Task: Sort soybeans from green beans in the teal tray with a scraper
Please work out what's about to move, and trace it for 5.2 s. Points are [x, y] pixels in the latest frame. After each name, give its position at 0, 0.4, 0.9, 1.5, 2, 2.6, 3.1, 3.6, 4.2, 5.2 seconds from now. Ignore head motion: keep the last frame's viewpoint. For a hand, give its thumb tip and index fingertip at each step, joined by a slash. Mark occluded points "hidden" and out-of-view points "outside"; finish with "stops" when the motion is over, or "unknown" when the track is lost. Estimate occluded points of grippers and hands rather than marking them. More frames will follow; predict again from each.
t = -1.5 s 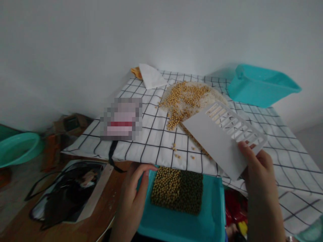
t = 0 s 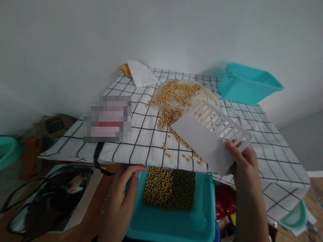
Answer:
small batch of yellow soybeans: [190, 149] [190, 152] [191, 157] [190, 155] [191, 156] [192, 159] stops
right hand: [225, 143]/[228, 155] [225, 143]/[227, 154] [224, 145]/[225, 154] [225, 145]/[226, 154] [224, 145]/[225, 155] [224, 147]/[223, 157] [223, 147]/[224, 158] [223, 146]/[224, 156] [222, 148]/[222, 158] [224, 139]/[225, 150]

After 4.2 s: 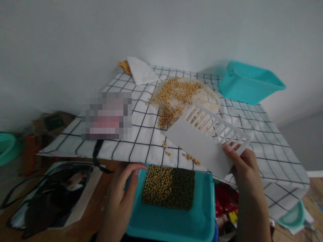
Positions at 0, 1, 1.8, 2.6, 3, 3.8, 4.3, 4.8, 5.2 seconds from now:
white slotted plastic scraper: [208, 138] [215, 132] [219, 134] [219, 136] [218, 136] [216, 135] [216, 135] [215, 134] [214, 137]
right hand: [223, 146]/[223, 157] [226, 137]/[226, 149] [230, 140]/[231, 149] [231, 143]/[232, 153] [230, 144]/[231, 154] [226, 143]/[228, 154] stops

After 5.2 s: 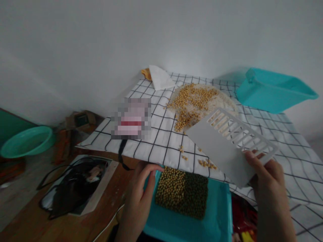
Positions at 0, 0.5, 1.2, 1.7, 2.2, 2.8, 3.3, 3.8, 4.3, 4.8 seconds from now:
white slotted plastic scraper: [232, 145] [229, 146] [222, 151] [220, 157] [223, 146] [224, 142] [223, 140] [224, 139] [224, 141] [219, 143]
small batch of yellow soybeans: [206, 164] [206, 164] [204, 169] [187, 170] hidden hidden hidden hidden hidden hidden
right hand: [243, 152]/[246, 162] [241, 153]/[243, 163] [237, 157]/[234, 164] [238, 162]/[235, 165] [237, 151]/[236, 161] [236, 149]/[234, 161] [236, 148]/[235, 160] [235, 146]/[231, 157] [235, 153]/[227, 152] [231, 157]/[228, 167]

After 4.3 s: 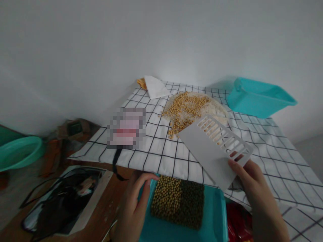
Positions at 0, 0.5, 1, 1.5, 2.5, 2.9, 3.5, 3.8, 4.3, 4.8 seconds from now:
white slotted plastic scraper: [216, 149] [212, 150] [212, 147] [210, 149] [216, 148] [211, 147] [210, 146] [208, 145] [214, 146] [208, 143]
right hand: [226, 160]/[219, 159] [223, 164]/[221, 174] [221, 160]/[222, 171] [220, 163]/[223, 178] [224, 158]/[221, 163] [221, 159]/[218, 164] [220, 159]/[218, 166] [217, 157]/[219, 166] [221, 161]/[221, 170] [215, 154]/[216, 167]

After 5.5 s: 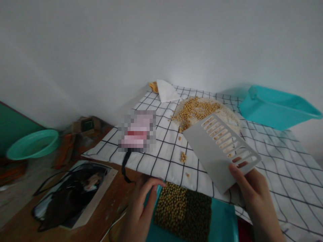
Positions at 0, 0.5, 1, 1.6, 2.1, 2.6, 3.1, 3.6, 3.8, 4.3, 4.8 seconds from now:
white slotted plastic scraper: [222, 151] [220, 149] [229, 146] [224, 149] [223, 150] [224, 151] [220, 151] [221, 148] [220, 149] [219, 152] [217, 152]
teal tray holding beans: [191, 224] [189, 224] [190, 225] [189, 227] [189, 226] [189, 225] [189, 225] [189, 226] [189, 226] [185, 219] [185, 220]
left hand: [156, 186]/[163, 189] [155, 184]/[163, 187] [155, 186]/[163, 189] [155, 189]/[163, 191] [154, 186]/[162, 189] [155, 187]/[163, 190] [155, 184]/[163, 186] [155, 187]/[164, 190] [155, 186]/[163, 189] [152, 182]/[159, 186] [152, 188]/[148, 185]
right hand: [228, 165]/[229, 179] [226, 163]/[227, 179] [235, 162]/[230, 164] [232, 166]/[229, 170] [232, 167]/[227, 170] [232, 166]/[229, 171] [226, 164]/[224, 174] [226, 165]/[221, 167] [225, 165]/[220, 168] [225, 166]/[221, 172] [225, 165]/[220, 167]

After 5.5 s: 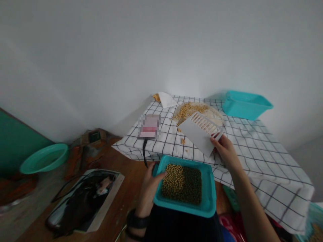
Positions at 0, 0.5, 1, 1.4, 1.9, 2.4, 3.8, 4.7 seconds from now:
white slotted plastic scraper: [200, 132] [203, 134] [200, 134] [200, 134] [197, 127] [196, 129] [193, 134] [198, 144]
teal tray holding beans: [185, 185] [183, 188] [184, 180] [185, 181] [182, 176] [179, 183] [181, 188] [181, 184]
left hand: [166, 171]/[160, 163] [159, 178]/[156, 169] [164, 172]/[160, 161] [164, 183]/[159, 169] [163, 174]/[161, 160] [159, 174]/[160, 160] [160, 172]/[158, 163] [161, 164]/[158, 157]
right hand: [210, 138]/[210, 138] [213, 139]/[212, 138] [212, 139]/[210, 137] [211, 138]/[209, 136] [207, 129]/[207, 129] [207, 130]/[207, 131] [205, 141]/[204, 144] [213, 154]/[212, 159]

